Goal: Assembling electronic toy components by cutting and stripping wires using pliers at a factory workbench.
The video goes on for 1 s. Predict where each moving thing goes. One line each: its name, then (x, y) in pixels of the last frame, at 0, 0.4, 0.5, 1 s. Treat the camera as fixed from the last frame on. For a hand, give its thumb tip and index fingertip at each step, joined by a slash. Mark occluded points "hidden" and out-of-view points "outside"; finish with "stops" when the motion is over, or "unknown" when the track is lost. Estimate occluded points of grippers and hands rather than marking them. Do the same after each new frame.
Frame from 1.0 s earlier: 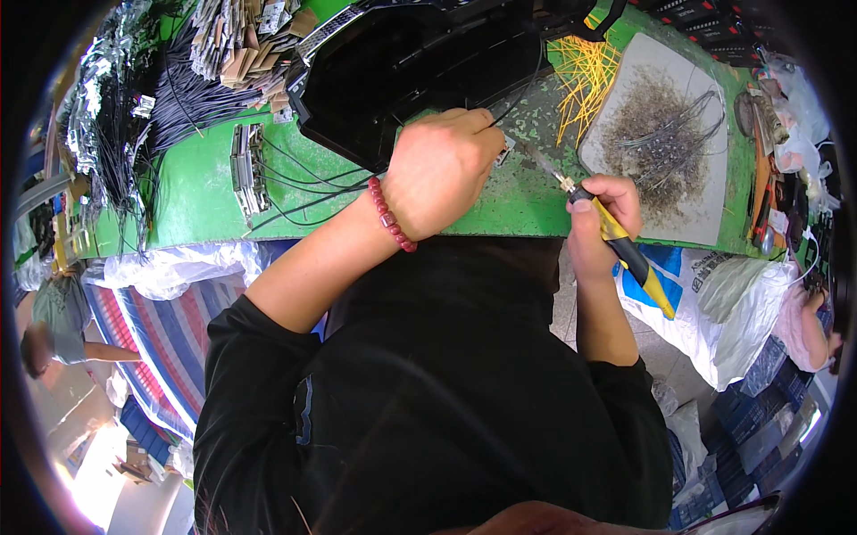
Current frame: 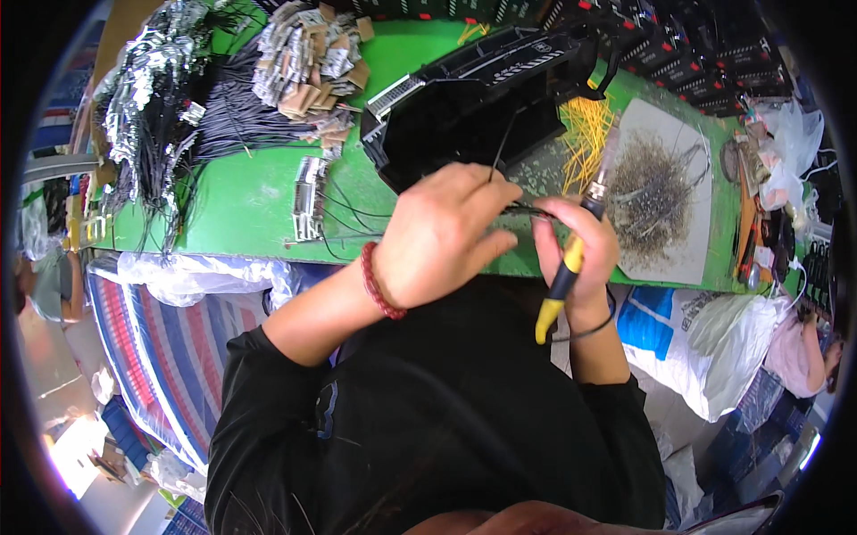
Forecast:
yellow and black soldering iron: (572, 258) (606, 236) (635, 249) (674, 295)
black plastic toy casing: (475, 107) (467, 95) (485, 111) (533, 158)
black and yellow wire harness with small circuit board: (525, 209) (509, 182) (516, 190) (615, 210)
silver wired light panel: (309, 198) (321, 197) (345, 168) (480, 47)
left hand: (498, 229)/(512, 192) (436, 212)/(469, 177) (402, 214)/(436, 190) (556, 167)/(547, 162)
right hand: (530, 219)/(543, 204) (546, 193)/(596, 162) (574, 194)/(632, 169) (664, 242)/(699, 233)

